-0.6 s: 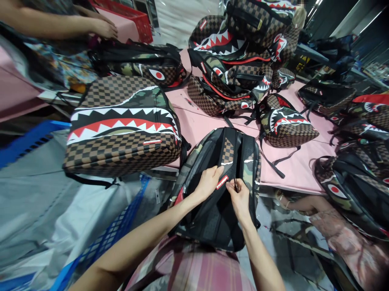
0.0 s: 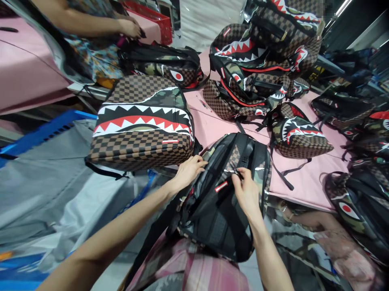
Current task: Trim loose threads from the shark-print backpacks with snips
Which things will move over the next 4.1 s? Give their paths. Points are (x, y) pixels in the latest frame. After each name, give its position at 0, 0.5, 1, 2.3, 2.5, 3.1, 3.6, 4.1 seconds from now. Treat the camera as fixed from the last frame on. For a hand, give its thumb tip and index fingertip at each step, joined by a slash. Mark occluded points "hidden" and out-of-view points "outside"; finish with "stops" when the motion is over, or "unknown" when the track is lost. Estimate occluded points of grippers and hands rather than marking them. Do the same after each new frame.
small black thread snips: (236, 172) (210, 170) (209, 171) (215, 176) stops
left hand: (202, 169)/(206, 165) (198, 166)/(201, 168) (199, 166)/(201, 170) (204, 171)/(205, 173) (206, 176)/(206, 175) (203, 167)/(205, 166) (207, 173)/(207, 174) (206, 174)/(207, 175)
right hand: (235, 177)/(236, 171) (212, 171)/(214, 170) (212, 173)/(214, 173) (217, 177)/(219, 178) (219, 179)/(220, 179) (220, 179)/(221, 178) (218, 177)/(219, 178) (218, 176)/(219, 179)

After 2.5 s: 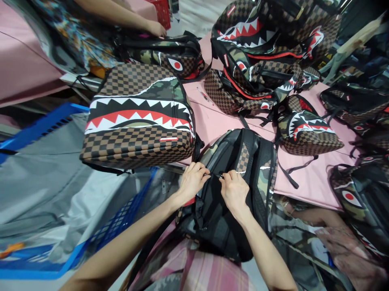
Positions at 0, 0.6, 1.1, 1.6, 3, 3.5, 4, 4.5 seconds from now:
shark-print backpack with black padded back: (227, 196) (228, 196) (227, 195) (227, 195) hidden (228, 195) (228, 195) (236, 192)
small black thread snips: (219, 176) (219, 176) (218, 176) (218, 176) (220, 174) (219, 173) (228, 185) (282, 192)
left hand: (208, 176)/(207, 174) (205, 166)/(206, 165) (209, 172)/(209, 174) (207, 173)/(208, 174) unknown
right hand: (222, 179)/(223, 179) (223, 179)/(223, 178) (220, 177)/(221, 177) (221, 176)/(222, 178) (222, 176)/(223, 174) (222, 174)/(224, 176) (224, 184)/(223, 183) (276, 190)/(273, 191)

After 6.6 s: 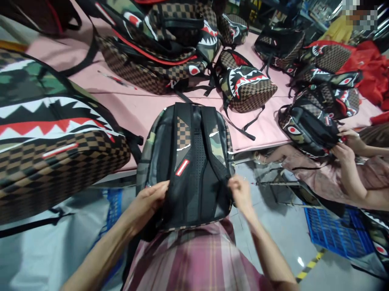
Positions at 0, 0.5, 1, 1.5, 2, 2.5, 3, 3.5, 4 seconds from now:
shark-print backpack with black padded back: (187, 168) (190, 165) (193, 165) (194, 165) (193, 164) (190, 165) (190, 175) (190, 164) (188, 156)
small black thread snips: (233, 174) (237, 173) (234, 172) (237, 172) (237, 172) (216, 176) (216, 182) (227, 152) (196, 123)
left hand: (175, 188)/(180, 186) (197, 181)/(199, 178) (227, 184)/(225, 183) (218, 194)/(211, 212) (186, 188)/(186, 174) (180, 187)/(177, 170) (170, 191)/(172, 175) (173, 152)/(168, 142) (183, 122)/(182, 124)
right hand: (231, 183)/(225, 186) (228, 175)/(231, 181) (227, 175)/(234, 182) (230, 175)/(234, 181) (230, 175)/(233, 181) (219, 178)/(226, 162) (222, 183)/(223, 167) (220, 154)/(223, 144) (198, 124)/(199, 124)

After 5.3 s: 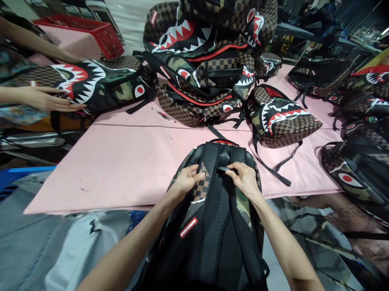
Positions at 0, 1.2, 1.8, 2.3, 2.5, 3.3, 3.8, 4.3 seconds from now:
shark-print backpack with black padded back: (208, 220) (204, 210) (201, 210) (206, 209) (207, 205) (220, 192) (221, 197) (222, 202)
small black thread snips: (224, 170) (214, 153) (212, 153) (252, 163) (245, 185) (271, 160) (272, 169) (274, 171)
left hand: (208, 173)/(207, 170) (202, 154)/(206, 154) (202, 157)/(209, 154) (199, 169)/(203, 161) (211, 166)/(213, 157) (259, 138)/(246, 138) (257, 138)/(247, 139) unknown
right hand: (226, 171)/(225, 168) (217, 156)/(216, 154) (217, 154)/(216, 154) (241, 168)/(248, 162) (242, 190)/(245, 182) (268, 156)/(258, 162) (267, 169)/(252, 174) (269, 171)/(256, 175)

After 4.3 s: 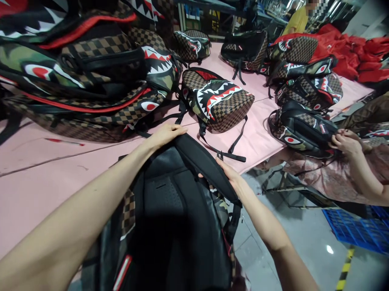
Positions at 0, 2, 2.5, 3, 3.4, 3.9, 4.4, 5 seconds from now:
shark-print backpack with black padded back: (167, 217) hidden (176, 214) (148, 243) (157, 239) (151, 248) (160, 240) (155, 241)
small black thread snips: (219, 157) hidden (232, 166) (203, 166) (180, 165) (179, 222) (191, 217) (184, 171)

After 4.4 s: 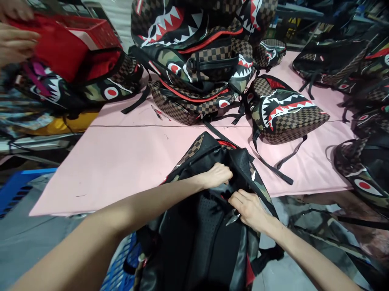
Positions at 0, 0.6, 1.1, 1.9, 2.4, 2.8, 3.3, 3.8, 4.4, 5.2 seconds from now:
shark-print backpack with black padded back: (204, 222) (202, 221) (201, 220) (200, 217) (198, 215) (198, 219) (196, 218) (189, 219) (197, 227) (196, 221)
small black thread snips: (233, 217) (237, 171) (227, 170) (221, 168) (224, 180) (214, 175) (199, 168) (222, 166) (247, 169) outside
left hand: (227, 183)/(225, 183) (214, 176)/(217, 178) (212, 176)/(218, 168) (205, 169)/(211, 169) (186, 155)/(187, 160) (193, 165)/(195, 169) (187, 162)/(190, 160) (190, 168)/(193, 177) (193, 169)/(183, 177) outside/(154, 278)
right hand: (242, 206)/(231, 207) (239, 176)/(242, 166) (227, 176)/(226, 176) (222, 168)/(222, 171) (226, 175)/(220, 175) (220, 172)/(212, 171) (198, 168)/(201, 168) (212, 166)/(216, 161) (244, 176)/(241, 176) outside

